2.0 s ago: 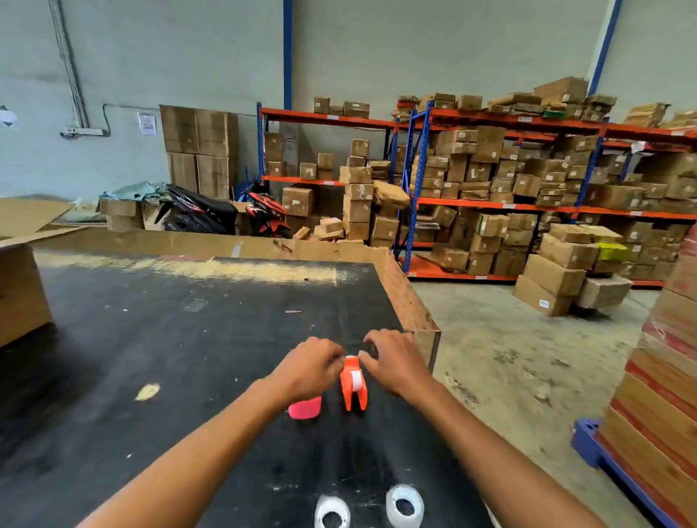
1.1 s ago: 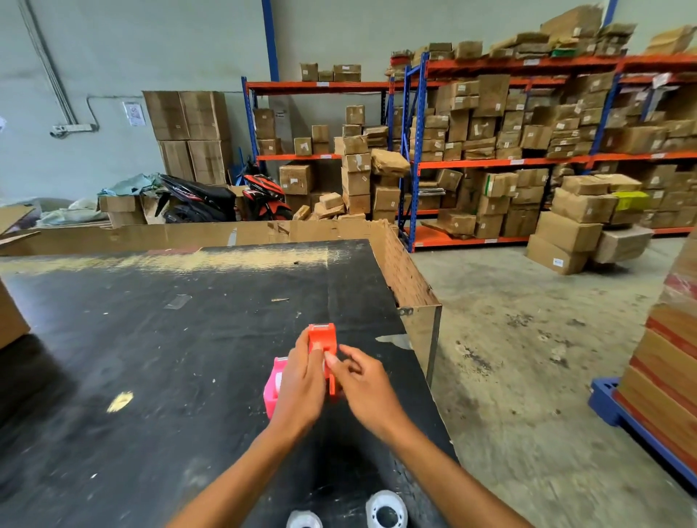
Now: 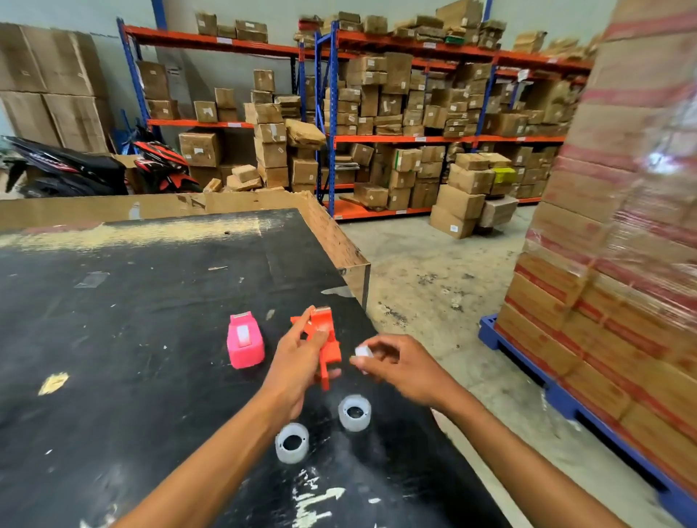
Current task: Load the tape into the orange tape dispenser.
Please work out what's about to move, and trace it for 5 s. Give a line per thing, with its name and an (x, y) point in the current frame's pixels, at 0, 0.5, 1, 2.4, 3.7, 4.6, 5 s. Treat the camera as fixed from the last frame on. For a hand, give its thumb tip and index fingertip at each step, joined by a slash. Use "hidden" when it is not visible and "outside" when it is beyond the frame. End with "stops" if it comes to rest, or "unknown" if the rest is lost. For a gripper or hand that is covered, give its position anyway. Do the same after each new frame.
orange tape dispenser: (323, 343) (305, 380) (260, 400) (254, 326) (268, 323) (275, 330) (279, 334)
orange dispenser side cover: (296, 320) (296, 320) (296, 320) (286, 325) (286, 329) (288, 335) (293, 334)
thin white tape roll: (363, 353) hidden hidden (395, 420) stops
clear tape roll: (354, 413) (353, 410) (299, 394) (265, 336) (273, 333) (277, 339) (281, 348)
left hand: (327, 327)/(322, 304) (306, 355)/(320, 333) (272, 378)/(281, 358) (252, 315)/(253, 305) (259, 304)/(252, 282) (265, 310)/(270, 291) (272, 312)/(270, 284)
right hand: (351, 360)/(354, 356) (352, 421)/(358, 379) (289, 402)/(285, 381) (284, 314)/(276, 308) (276, 308)/(265, 293) (271, 310)/(268, 305) (273, 286)/(272, 289)

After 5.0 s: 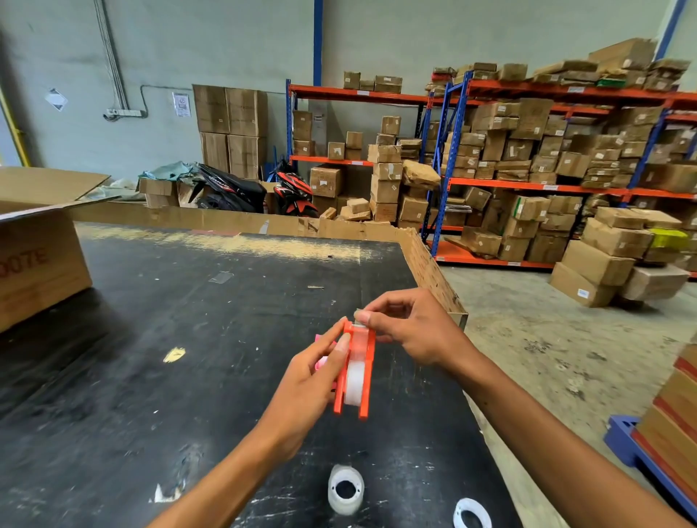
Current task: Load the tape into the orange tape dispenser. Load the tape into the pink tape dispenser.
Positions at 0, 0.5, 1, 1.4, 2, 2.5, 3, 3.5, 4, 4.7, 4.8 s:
orange tape dispenser: (354, 368) (358, 376) (361, 369) (386, 362) (378, 353) (365, 350) stops
orange dispenser side cover: (368, 372) (370, 380) (372, 372) (393, 370) (386, 357) (378, 358) stops
thin white tape roll: (323, 356) (323, 356) (323, 356) (323, 356) (323, 356) (323, 358) (326, 352) (343, 347) (364, 370) (420, 507) (421, 508)
clear tape roll: (354, 382) (354, 396) (360, 374) (387, 364) (378, 357) stops
small clear plastic spindle: hidden hidden hidden hidden hidden hidden hidden (326, 344) (348, 367) (348, 420) (345, 420)
left hand: (353, 343)/(357, 314) (370, 371)/(363, 321) (367, 340)/(353, 338) (391, 344)/(397, 361) (372, 348)/(384, 356) (330, 378)/(326, 359) (328, 379)/(313, 372) (335, 331)/(340, 355) (356, 363)/(368, 371) (346, 419)/(357, 412) (342, 419)/(351, 413)
right hand: (359, 316)/(358, 319) (361, 320)/(364, 327) (380, 323)/(379, 342) (392, 350)/(384, 363) (388, 343)/(387, 360) (330, 361)/(325, 360) (328, 354)/(329, 355) (328, 356)/(327, 327) (351, 374)/(351, 358) (375, 494)/(379, 461) (349, 497)/(362, 454)

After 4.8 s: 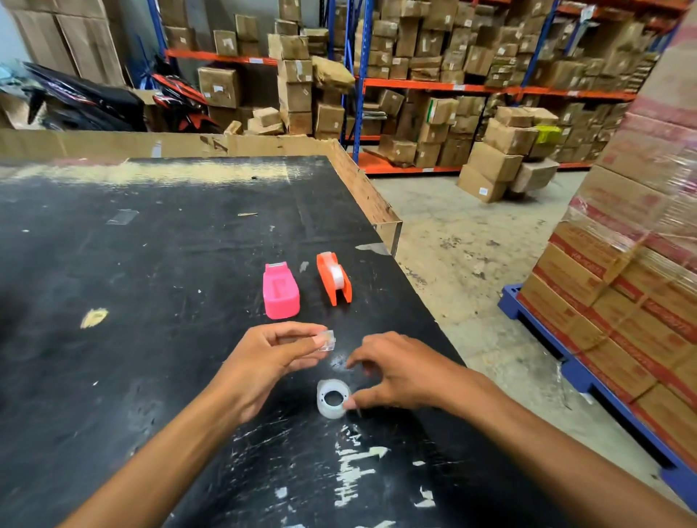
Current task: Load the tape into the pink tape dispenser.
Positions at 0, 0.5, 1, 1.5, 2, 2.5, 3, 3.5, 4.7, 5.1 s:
clear tape roll: (332, 398) (292, 336) (273, 315) (271, 274) (280, 279) stops
small clear plastic spindle: (326, 341) (278, 341) (268, 317) hidden hidden hidden hidden hidden hidden hidden
left hand: (323, 341)/(330, 333) (276, 346)/(284, 330) (272, 314)/(285, 305) (257, 275)/(279, 279) (266, 287)/(271, 279) (266, 287)/(273, 278) (266, 285)/(274, 279) (268, 284)/(274, 276) (276, 291)/(274, 281) (270, 294)/(247, 280)
right hand: (343, 404)/(344, 366) (295, 351)/(291, 300) (276, 333)/(274, 305) (267, 284)/(267, 284) (276, 281)/(279, 269) (270, 273)/(280, 279) (270, 259)/(274, 262) (282, 270)/(285, 269) (312, 282)/(331, 280) (334, 273)/(352, 275)

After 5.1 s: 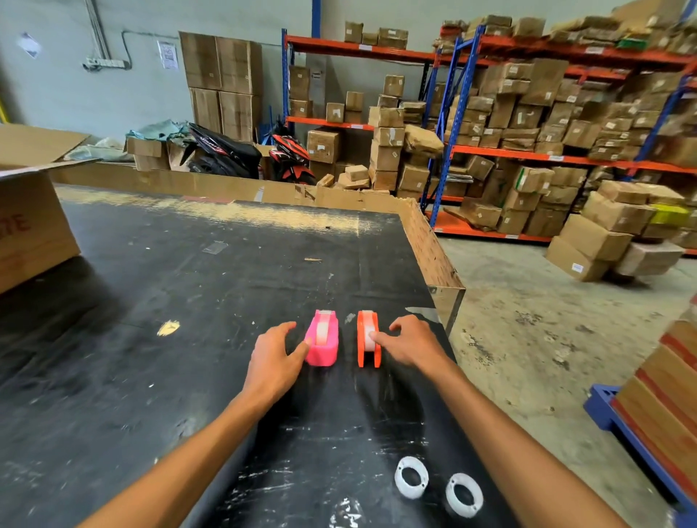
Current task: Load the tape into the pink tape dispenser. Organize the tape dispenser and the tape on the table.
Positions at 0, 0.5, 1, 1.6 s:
thin white tape roll: (464, 495) (467, 484) (406, 458) (289, 350)
thin white tape roll: (411, 477) (414, 472) (347, 457) (239, 349)
left hand: (307, 339)/(291, 322) (422, 482)/(423, 419) (349, 484)/(346, 458) (237, 355)/(243, 342)
right hand: (372, 331)/(391, 336) (447, 489)/(451, 437) (381, 482)/(388, 454) (272, 348)/(277, 339)

